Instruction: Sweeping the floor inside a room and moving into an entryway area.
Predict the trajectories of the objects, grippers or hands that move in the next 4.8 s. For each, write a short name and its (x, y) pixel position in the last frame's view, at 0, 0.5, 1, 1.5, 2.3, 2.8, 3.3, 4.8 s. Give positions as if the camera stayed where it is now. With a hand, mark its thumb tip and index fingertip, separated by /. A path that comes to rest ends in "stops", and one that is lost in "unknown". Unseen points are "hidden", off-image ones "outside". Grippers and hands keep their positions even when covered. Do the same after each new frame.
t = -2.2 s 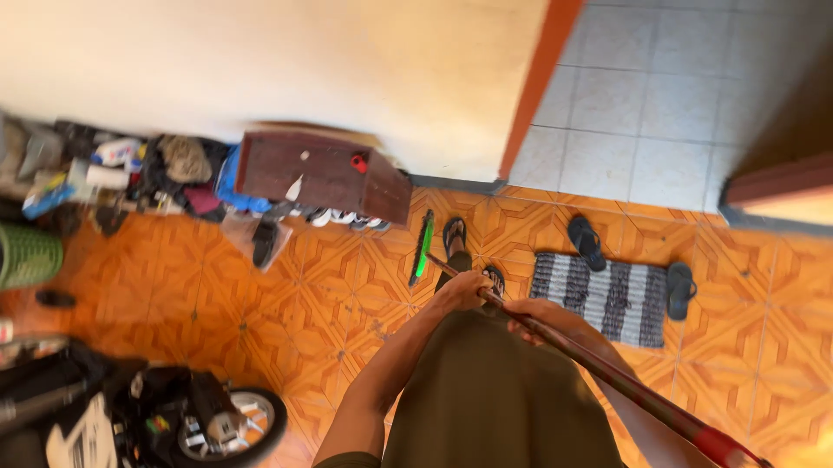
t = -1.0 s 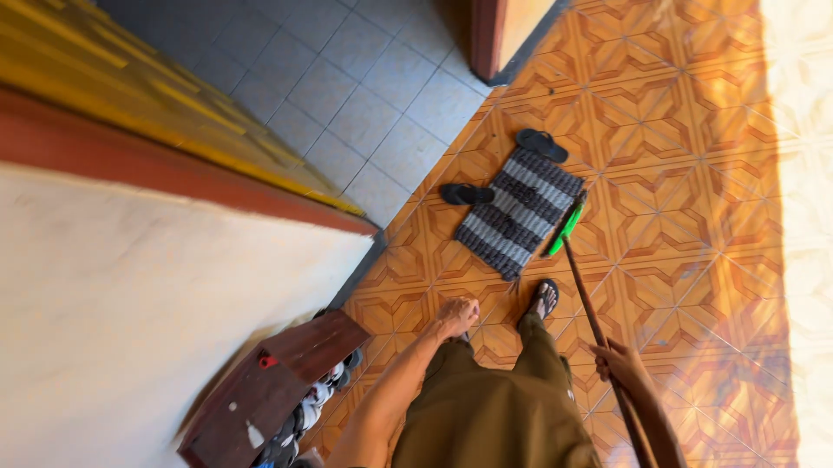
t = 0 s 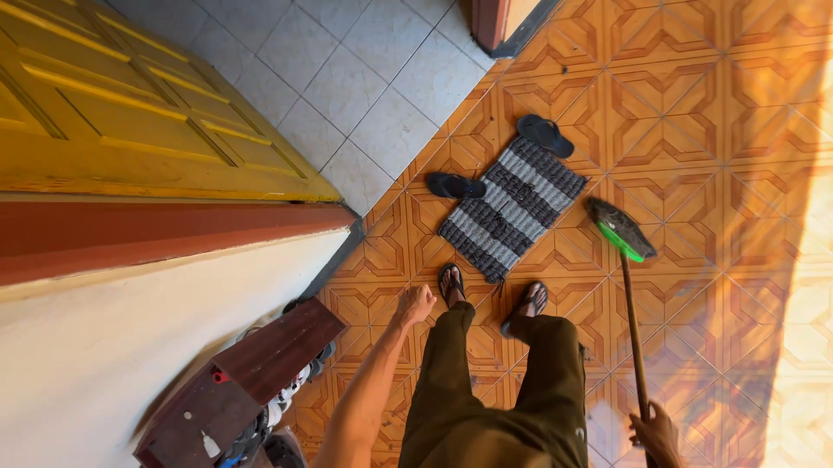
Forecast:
broom with green head and long handle: (634, 331) (647, 265) (649, 150) (637, 148) (628, 160) (641, 143) (657, 151) (388, 360)
black flip-flop: (456, 186) (456, 186) (456, 186) (457, 186) (514, 164) (474, 157) (422, 196) (363, 444)
black flip-flop: (545, 135) (545, 135) (545, 135) (545, 135) (545, 135) (487, 140) (425, 177) (335, 439)
left hand: (436, 296)/(429, 297) (452, 216)/(447, 218) (468, 192)/(464, 185) (448, 180)/(449, 172) (513, 152)/(531, 129) (471, 143)/(473, 139) (414, 188)/(415, 177) (352, 442)/(347, 437)
right hand: (627, 412)/(643, 401) (642, 366)/(651, 374) (634, 209)/(635, 221) (613, 232)/(615, 238) (607, 237)/(613, 235) (618, 244)/(618, 249) (653, 242)/(652, 250) (421, 383)/(418, 375)

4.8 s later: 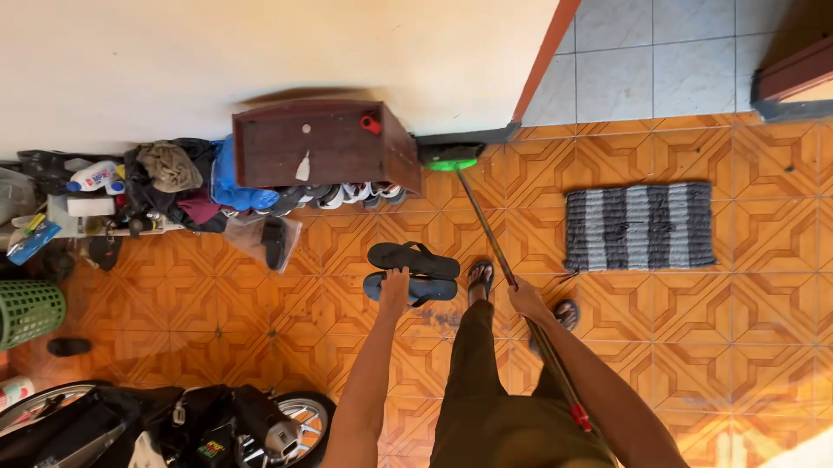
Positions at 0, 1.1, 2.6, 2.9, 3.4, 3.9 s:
broom with green head and long handle: (495, 244) (483, 307) (438, 282) (465, 357) (450, 307) (486, 358)
black flip-flop: (411, 287) (374, 331) (316, 310) (324, 293) (333, 295) (342, 292)
black flip-flop: (414, 260) (377, 307) (319, 284) (329, 268) (342, 275) (352, 270)
left hand: (402, 278)/(401, 271) (363, 324)/(365, 309) (304, 302)/(310, 283) (313, 285)/(321, 270) (323, 291)/(333, 273) (335, 283)/(346, 266)
right hand: (510, 285)/(507, 278) (497, 362)/(497, 341) (453, 338)/(450, 342) (481, 440)/(476, 456) (457, 384)/(449, 395) (488, 419)/(482, 438)

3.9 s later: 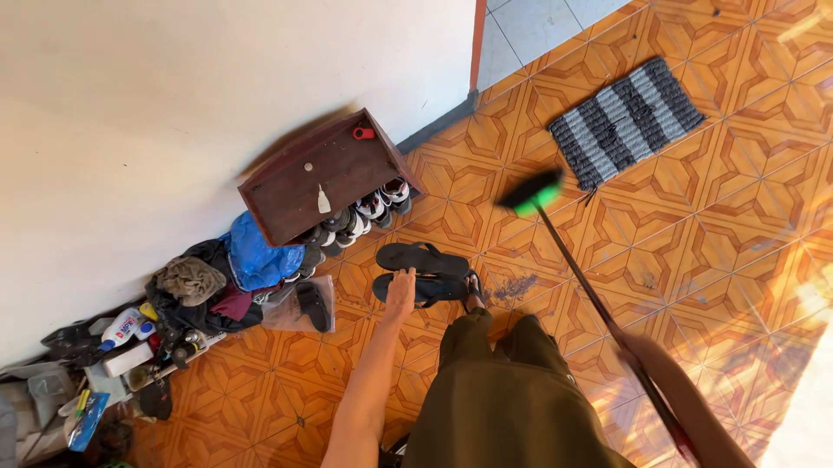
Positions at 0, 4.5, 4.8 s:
broom with green head and long handle: (579, 276) hidden (737, 213)
black flip-flop: (420, 287) (446, 160) (446, 160)
black flip-flop: (422, 260) (464, 149) (464, 149)
left hand: (409, 285)/(411, 265) (505, 225)/(505, 227) (550, 207)/(546, 210)

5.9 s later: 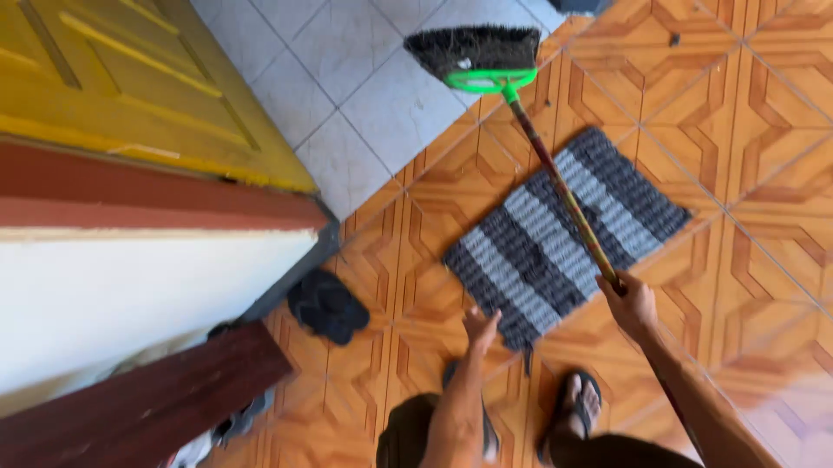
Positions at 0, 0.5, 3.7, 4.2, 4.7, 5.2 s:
broom with green head and long handle: (573, 208) (583, 203) outside outside outside outside
grey striped doormat: (566, 238) (566, 238) outside (819, 307) outside outside
left hand: (501, 307)/(478, 303) (501, 292)/(490, 295) outside outside outside outside
right hand: (598, 277)/(607, 285) (609, 278)/(612, 288) outside outside outside outside

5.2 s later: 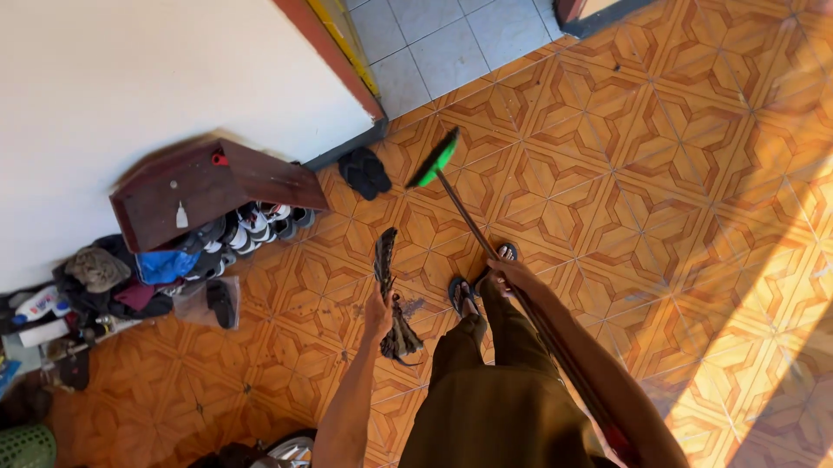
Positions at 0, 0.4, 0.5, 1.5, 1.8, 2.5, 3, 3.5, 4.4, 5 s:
broom with green head and long handle: (476, 234) (445, 208) (432, 199) (526, 244) (456, 169) (645, 238) (581, 152) (593, 114) (603, 76) (742, 104)
grey striped doormat: (392, 299) (399, 302) (404, 295) (405, 274) (406, 274) (431, 221) (457, 202) (448, 191) (456, 174) (453, 166)
left hand: (393, 289)/(379, 277) (381, 296)/(365, 285) (383, 290)/(367, 279) (385, 265)/(368, 256) (385, 261)/(368, 252) (429, 189)/(414, 181) (463, 153)/(447, 144) (459, 136)/(444, 129) (469, 107)/(453, 102) (471, 97)/(456, 92)
right hand: (490, 260)/(495, 272) (464, 241)/(469, 253) (450, 221)/(450, 233) (565, 318)/(564, 307) (477, 204)/(473, 199) (698, 296)/(698, 297) (635, 215)/(628, 203) (630, 153)/(626, 148) (657, 118)/(654, 116) (767, 138)/(763, 141)

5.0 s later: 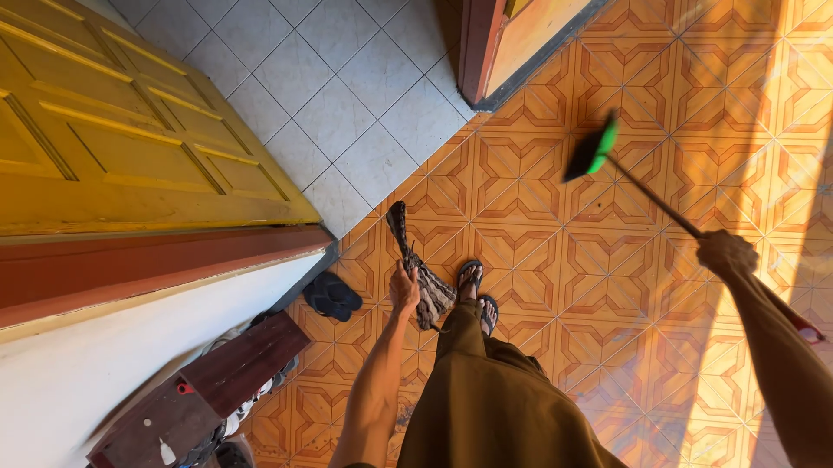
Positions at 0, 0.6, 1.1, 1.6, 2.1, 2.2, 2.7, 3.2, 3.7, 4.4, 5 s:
broom with green head and long handle: (666, 208) (659, 240) (652, 245) (606, 250) (524, 277) (517, 285) (516, 338) (457, 447) outside outside outside
grey striped doormat: (418, 270) (453, 232) (439, 224) stops
left hand: (416, 265)/(400, 258) (446, 225)/(435, 229) (376, 290)/(374, 297) (477, 278)/(471, 265) (596, 320)/(589, 304) (592, 309)/(577, 302) (545, 306)/(543, 321) (453, 360)/(467, 372) (446, 390)/(451, 396) (335, 424)/(344, 427) (343, 429)/(348, 431)
right hand: (699, 244)/(696, 241) (722, 297)/(727, 294) (709, 304)/(712, 299) (670, 315)/(670, 302) (604, 338)/(598, 315) (601, 342)/(595, 313) (678, 430)/(668, 395) outside outside/(418, 463) outside outside

